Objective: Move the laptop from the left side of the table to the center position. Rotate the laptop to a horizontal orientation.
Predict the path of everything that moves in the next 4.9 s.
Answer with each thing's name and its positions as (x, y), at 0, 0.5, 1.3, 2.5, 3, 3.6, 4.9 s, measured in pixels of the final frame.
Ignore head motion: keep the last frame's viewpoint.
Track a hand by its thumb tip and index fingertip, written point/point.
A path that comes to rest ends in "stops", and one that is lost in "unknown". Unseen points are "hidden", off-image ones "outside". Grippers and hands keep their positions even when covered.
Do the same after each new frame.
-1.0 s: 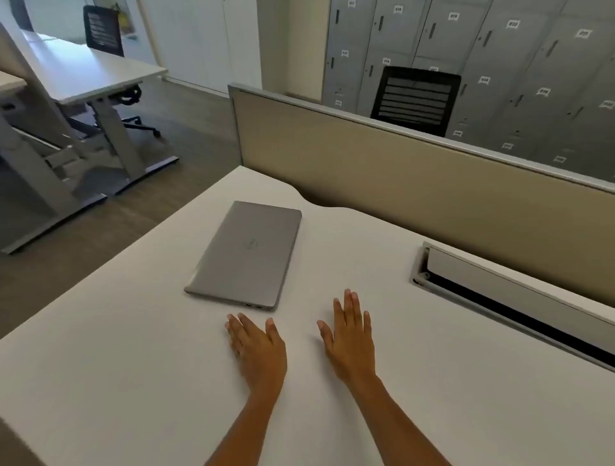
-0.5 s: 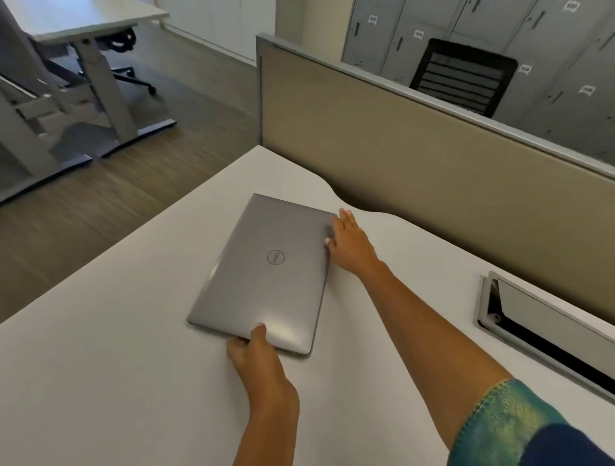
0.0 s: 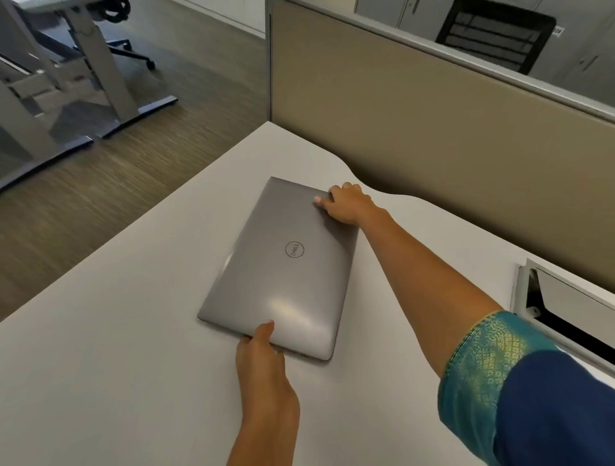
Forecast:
silver Dell laptop: (293, 252) (335, 322) outside outside outside outside outside
left hand: (274, 323)/(267, 312) (258, 355)/(257, 352) outside outside outside outside outside
right hand: (317, 198)/(333, 199) (392, 272)/(408, 291) outside outside outside outside outside

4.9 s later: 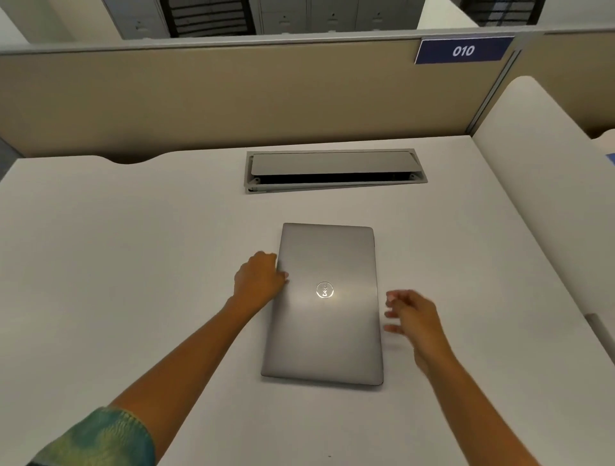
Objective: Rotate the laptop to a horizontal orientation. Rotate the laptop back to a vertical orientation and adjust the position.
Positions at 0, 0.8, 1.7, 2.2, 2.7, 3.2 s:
left hand: (286, 271)/(272, 261) (328, 238)/(317, 230) (252, 294)/(240, 288) (255, 308)/(244, 301) (254, 310)/(243, 303) (260, 280)/(241, 257)
right hand: (392, 304)/(385, 299) (338, 382)/(335, 383) (397, 297)/(398, 294) (398, 291)/(399, 289) (394, 288)/(400, 287) (392, 269)/(400, 253)

